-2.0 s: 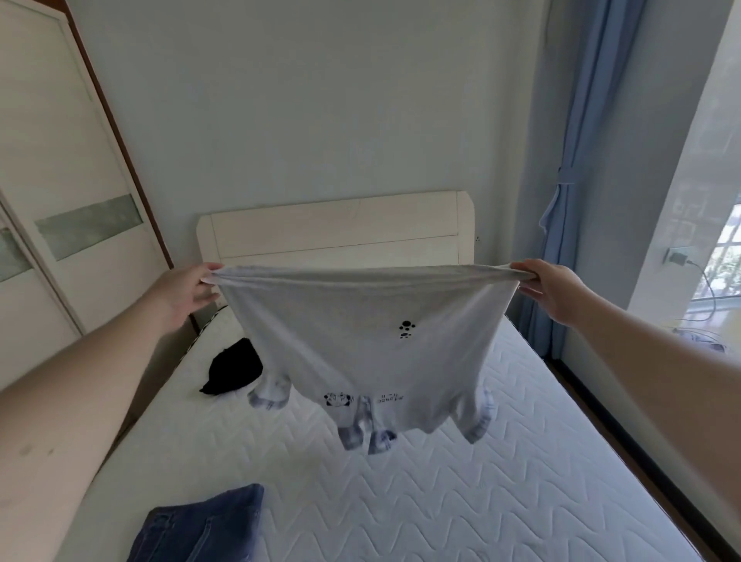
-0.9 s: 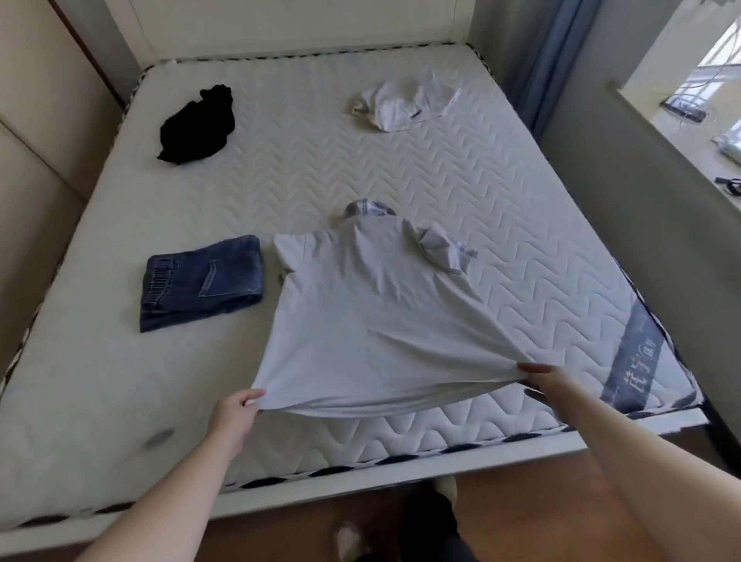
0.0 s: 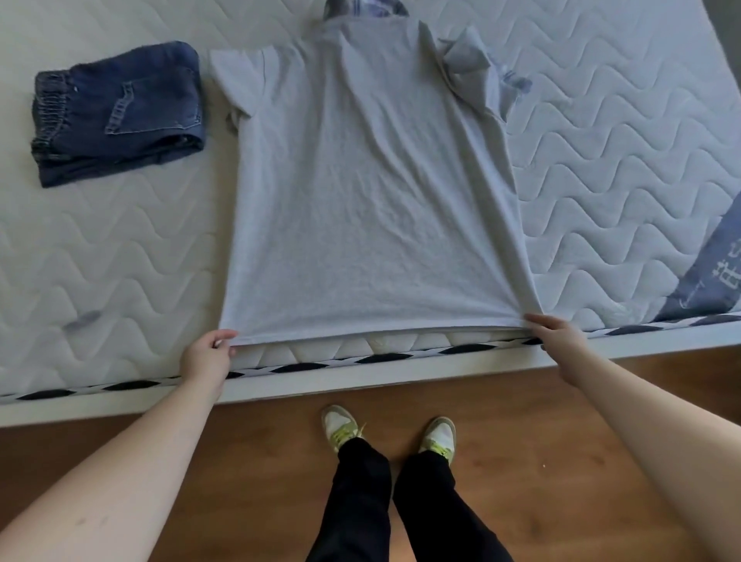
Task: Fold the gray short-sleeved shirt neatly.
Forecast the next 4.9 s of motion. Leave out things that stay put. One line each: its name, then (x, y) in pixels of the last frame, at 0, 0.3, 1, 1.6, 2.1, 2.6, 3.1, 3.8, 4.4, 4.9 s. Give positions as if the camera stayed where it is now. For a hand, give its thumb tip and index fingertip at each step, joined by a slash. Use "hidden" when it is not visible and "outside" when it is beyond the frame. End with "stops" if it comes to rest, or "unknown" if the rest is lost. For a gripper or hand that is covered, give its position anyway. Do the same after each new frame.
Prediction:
gray short-sleeved shirt: (373, 185) (374, 185) (379, 185) (378, 191) (396, 194) (393, 198) (393, 188) (375, 182) (367, 185) (376, 179)
left hand: (223, 346)/(236, 334) (254, 342)/(249, 325) (359, 365)/(367, 333) (451, 338)/(465, 310) (466, 350)/(485, 320) (453, 351)/(474, 320) (353, 347)/(365, 315) (227, 358)/(238, 345) (244, 349)/(241, 353) (270, 276)/(262, 247)
right hand: (526, 324)/(523, 316) (522, 322)/(532, 303) (454, 360)/(450, 325) (530, 322)/(538, 312) (573, 337)/(559, 297) (544, 340)/(537, 299) (450, 332)/(444, 299) (350, 336)/(346, 307) (342, 285)/(351, 282) (371, 246)/(363, 228)

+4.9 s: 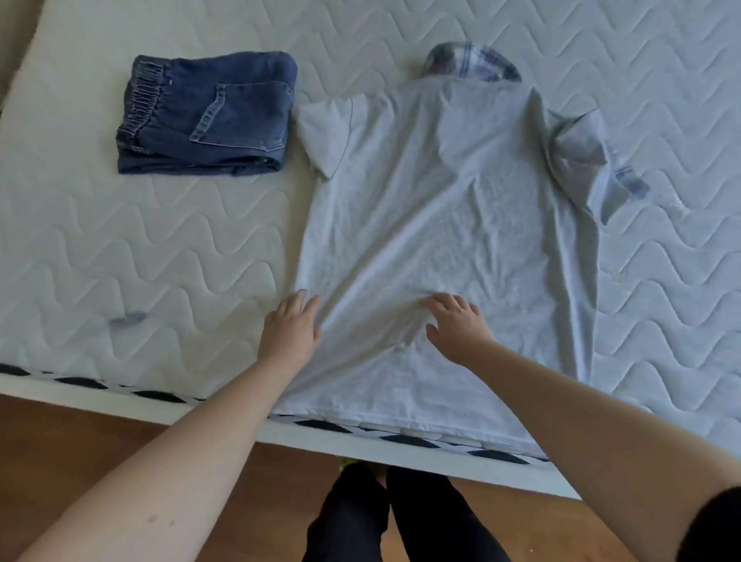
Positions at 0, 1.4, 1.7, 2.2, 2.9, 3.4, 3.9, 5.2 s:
gray short-sleeved shirt: (452, 255) (479, 240) (488, 232) (496, 229) (505, 223) (533, 200) (495, 223) (479, 215)
left hand: (319, 327)/(316, 292) (563, 145)/(580, 120) (590, 139)/(585, 134) (613, 111)/(597, 112) (643, 94)/(630, 97) (618, 207)/(641, 173) (519, 282)/(525, 260) (369, 158)/(361, 148)
right hand: (428, 323)/(424, 298) (638, 187)/(634, 189) (658, 217)/(654, 222) (676, 185)/(677, 191) (703, 172)/(701, 174) (654, 245)/(684, 228) (569, 295)/(578, 270) (384, 152)/(386, 134)

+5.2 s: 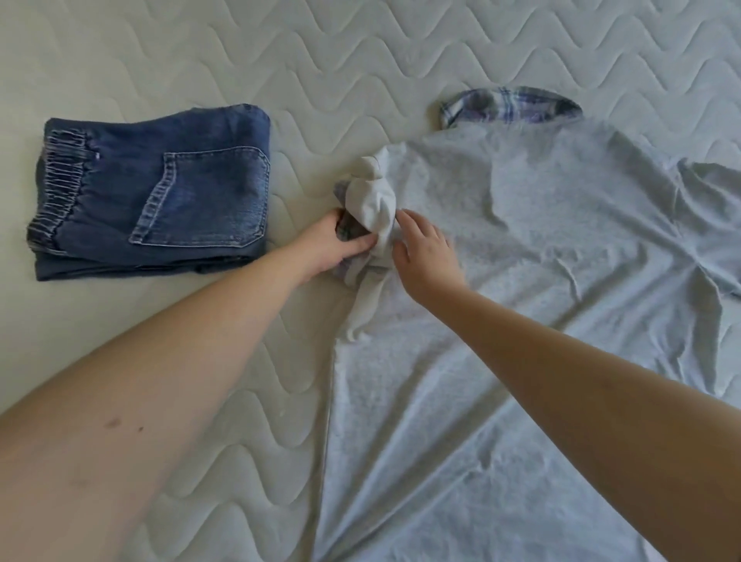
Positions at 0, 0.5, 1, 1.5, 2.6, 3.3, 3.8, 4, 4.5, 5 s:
gray short-sleeved shirt: (533, 319) (526, 276) (497, 274) (490, 326) (475, 322) (534, 320) (537, 348) (531, 348) (549, 356) (559, 380)
left hand: (376, 240)/(361, 222) (271, 201)/(269, 210) (273, 199)/(248, 213) (274, 225)/(275, 220) (265, 201)/(267, 202) (480, 202)/(484, 178) (419, 324)/(408, 291) (402, 364)/(378, 346) (333, 498)/(329, 473) (358, 533)/(363, 507)
right hand: (397, 238)/(397, 209) (354, 177)/(353, 200) (336, 245)/(351, 210) (395, 188)/(388, 161) (379, 168)/(393, 147) (545, 119)/(470, 166) (507, 196)/(509, 205) (521, 237)/(547, 226) (384, 359)/(390, 375) (407, 422)/(395, 433)

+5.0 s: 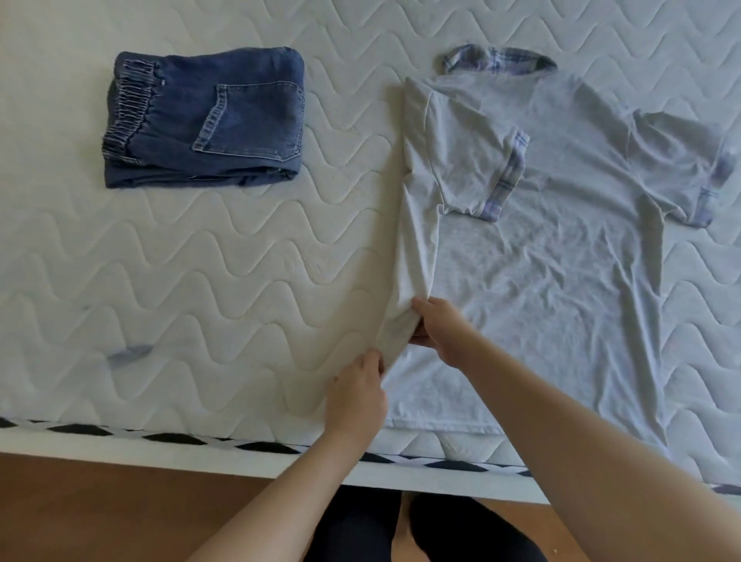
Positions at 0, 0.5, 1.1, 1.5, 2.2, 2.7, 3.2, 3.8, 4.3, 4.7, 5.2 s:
gray short-sleeved shirt: (533, 255) (556, 278) (565, 285) (556, 283) (557, 281) (561, 283) (564, 295) (556, 287) (542, 266) (533, 262) (543, 247)
left hand: (372, 382)/(376, 364) (413, 447)/(417, 432) (410, 420)/(396, 386) (394, 457)/(402, 445) (408, 452)/(398, 449) (413, 438)/(404, 411) (413, 460)/(417, 424) (414, 390)/(419, 384) (399, 250)/(399, 240) (406, 158)/(405, 151) (423, 109)/(417, 103)
right hand: (413, 301)/(404, 308) (410, 378)/(405, 380) (439, 410)/(431, 397) (444, 401)/(438, 419) (480, 406)/(470, 409) (506, 437)/(503, 419) (532, 459)/(511, 437) (470, 362)/(465, 345) (489, 239)/(502, 223) (495, 176)/(511, 168) (511, 152)/(520, 141)

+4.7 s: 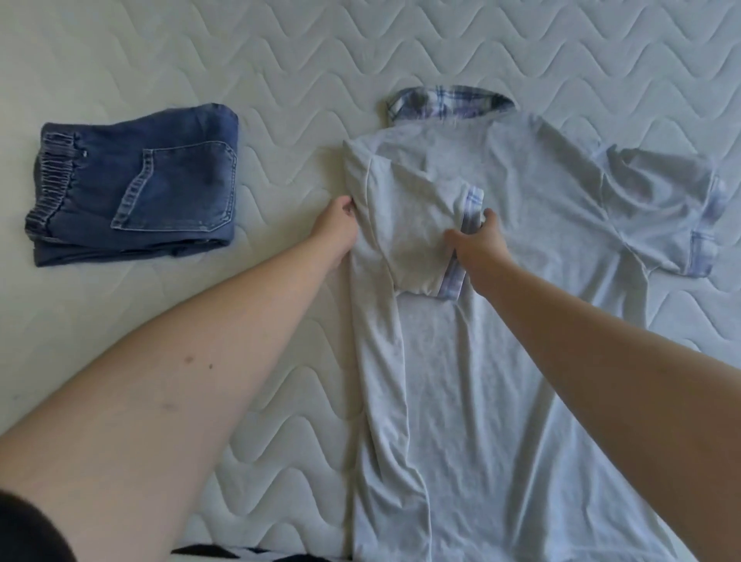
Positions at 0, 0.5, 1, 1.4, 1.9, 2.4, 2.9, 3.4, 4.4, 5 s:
gray short-sleeved shirt: (498, 324) (507, 308) (508, 303) (508, 301) (501, 298) (507, 292) (508, 291) (509, 297) (514, 286) (517, 289)
left hand: (351, 212)/(353, 201) (365, 158)/(360, 151) (395, 132)/(387, 119) (390, 162)/(386, 166) (372, 146)/(372, 154) (400, 98)/(379, 115) (374, 132)/(371, 136) (393, 100)/(389, 136) (370, 142)/(375, 124) (382, 118)/(377, 128)
right hand: (447, 230)/(467, 217) (464, 202)/(473, 189) (480, 191)/(500, 181) (479, 209)/(494, 190) (469, 203)/(497, 186) (508, 198)/(537, 169) (506, 193)/(509, 192) (485, 246)/(487, 239) (495, 256)/(512, 244) (391, 281)/(396, 279)

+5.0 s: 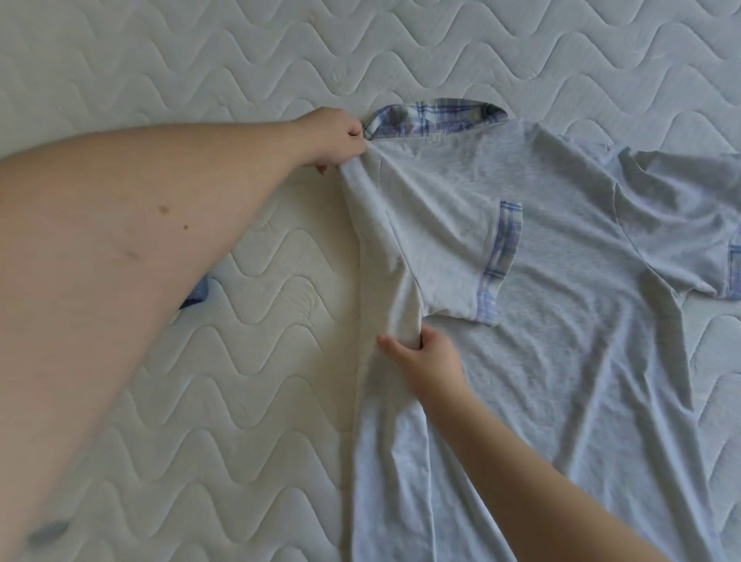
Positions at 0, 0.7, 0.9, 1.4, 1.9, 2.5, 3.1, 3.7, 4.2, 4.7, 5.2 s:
gray short-sleeved shirt: (527, 336) (519, 333) (519, 343) (522, 361) (521, 371) (514, 392) (515, 412) (512, 427) (513, 414) (532, 370) (532, 381)
left hand: (357, 147)/(352, 158) (369, 169)/(362, 142) (359, 177)/(337, 145) (366, 340)/(350, 347) (376, 463)/(366, 452) (354, 536)/(363, 534) outside outside (424, 494)/(416, 472) (621, 518)/(613, 492) (641, 519)/(593, 469)
right hand: (379, 336)/(386, 331) (368, 368)/(365, 368) (367, 379)/(375, 379) (376, 376)/(388, 372) (392, 499)/(400, 479) outside outside outside outside outside outside

